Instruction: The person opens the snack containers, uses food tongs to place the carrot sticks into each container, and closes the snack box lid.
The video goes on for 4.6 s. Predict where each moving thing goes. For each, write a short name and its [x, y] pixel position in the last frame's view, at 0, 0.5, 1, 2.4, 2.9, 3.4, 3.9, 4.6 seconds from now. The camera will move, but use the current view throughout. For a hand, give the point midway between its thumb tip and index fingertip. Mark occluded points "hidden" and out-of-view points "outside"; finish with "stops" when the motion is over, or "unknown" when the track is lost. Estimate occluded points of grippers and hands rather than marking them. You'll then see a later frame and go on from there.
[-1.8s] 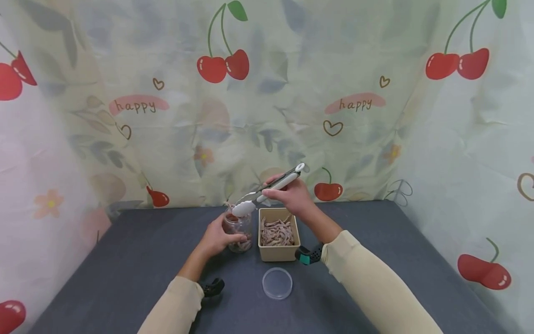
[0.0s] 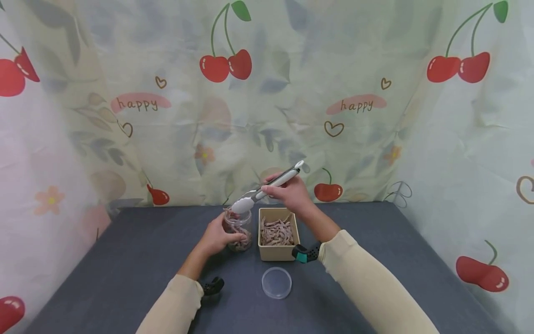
metal food tongs with white tips: [268, 187] [265, 190] [268, 189] [306, 195] [305, 203] [301, 210] [294, 212] [296, 210]
right hand: [264, 185] [261, 186] [265, 187] [300, 192] [302, 201] [298, 205] [293, 205] [293, 205]

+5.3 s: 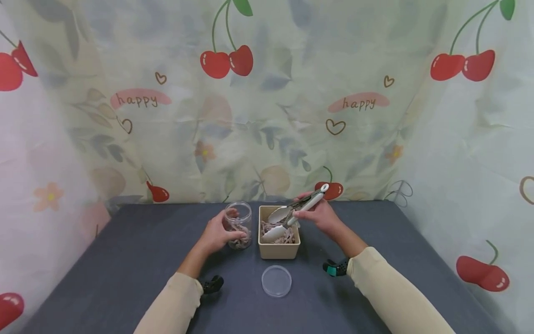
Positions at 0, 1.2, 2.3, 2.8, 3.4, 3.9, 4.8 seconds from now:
metal food tongs with white tips: [297, 210] [297, 210] [295, 209] [302, 203] [307, 196] [303, 185] [279, 181]
bunch of pale pink snack sticks: hidden [271, 226] [269, 228] [271, 220] [271, 211] [265, 200] [241, 196]
right hand: [295, 205] [294, 205] [292, 206] [299, 200] [305, 192] [300, 182] [278, 178]

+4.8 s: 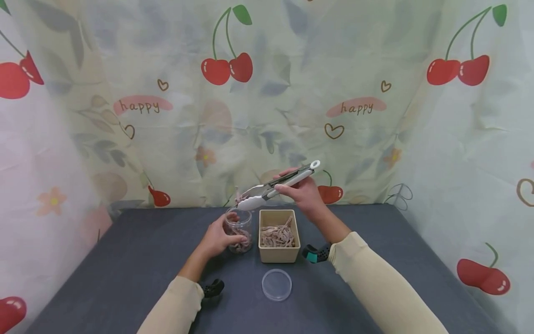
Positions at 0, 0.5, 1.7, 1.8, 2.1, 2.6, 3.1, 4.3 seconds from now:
metal food tongs with white tips: [279, 185] [275, 188] [284, 186] [286, 185] [294, 184] [306, 187] [308, 198] [296, 215]
right hand: [277, 181] [274, 184] [283, 181] [285, 181] [293, 180] [304, 184] [306, 193] [295, 209]

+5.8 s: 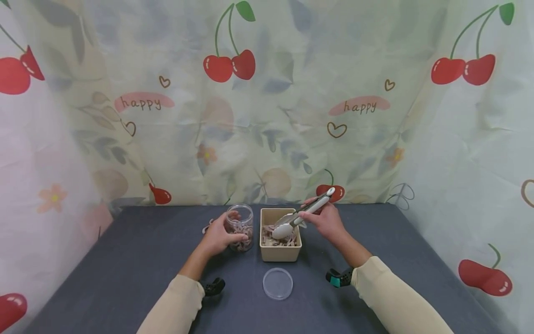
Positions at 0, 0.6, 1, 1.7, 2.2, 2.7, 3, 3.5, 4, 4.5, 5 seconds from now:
metal food tongs with white tips: [304, 212] [307, 203] [305, 203] [309, 200] [310, 196] [308, 191] [304, 188] [296, 183] [290, 179] [277, 180] [272, 190]
bunch of pale pink snack sticks: [277, 230] [276, 221] [275, 219] [278, 217] [278, 214] [274, 207] [271, 204] [263, 199] [255, 195] [243, 195] [239, 205]
right hand: [300, 208] [303, 199] [303, 198] [307, 196] [307, 193] [304, 187] [302, 184] [295, 178] [288, 174] [277, 175] [272, 185]

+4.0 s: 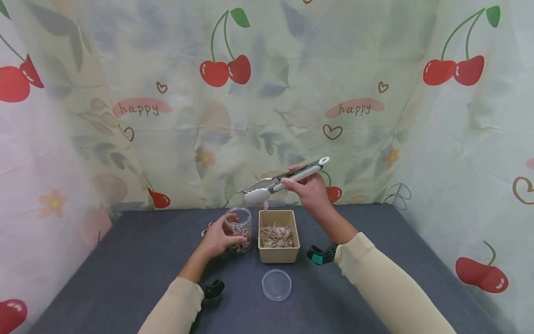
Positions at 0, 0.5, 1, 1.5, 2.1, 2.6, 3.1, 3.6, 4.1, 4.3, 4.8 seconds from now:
metal food tongs with white tips: [286, 180] [274, 181] [269, 191] [263, 194] [262, 196] [267, 191] [280, 188] [294, 191] [303, 198] [303, 204] [301, 213]
bunch of pale pink snack sticks: [253, 197] [240, 197] [236, 207] [234, 214] [236, 220] [239, 225] hidden hidden hidden hidden hidden
right hand: [284, 175] [273, 177] [269, 187] [262, 191] [260, 193] [267, 187] [279, 184] [294, 186] [302, 193] [303, 198] [301, 206]

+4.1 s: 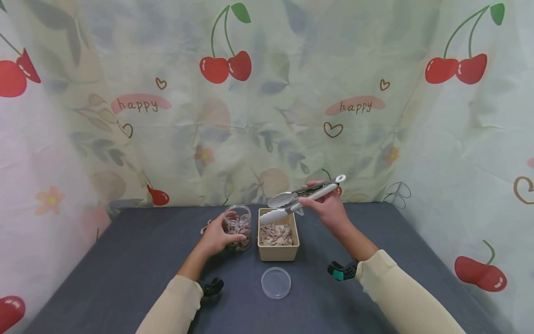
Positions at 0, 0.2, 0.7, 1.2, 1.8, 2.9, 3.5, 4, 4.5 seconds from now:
metal food tongs with white tips: [303, 197] [303, 202] [301, 212] [296, 212] [294, 214] [296, 215] [299, 214] [303, 204] [305, 192]
bunch of pale pink snack sticks: hidden hidden hidden hidden hidden [268, 231] [269, 231] [271, 221] [270, 207]
right hand: [302, 191] [303, 197] [301, 205] [295, 206] [293, 207] [295, 211] [298, 209] [302, 200] [303, 188]

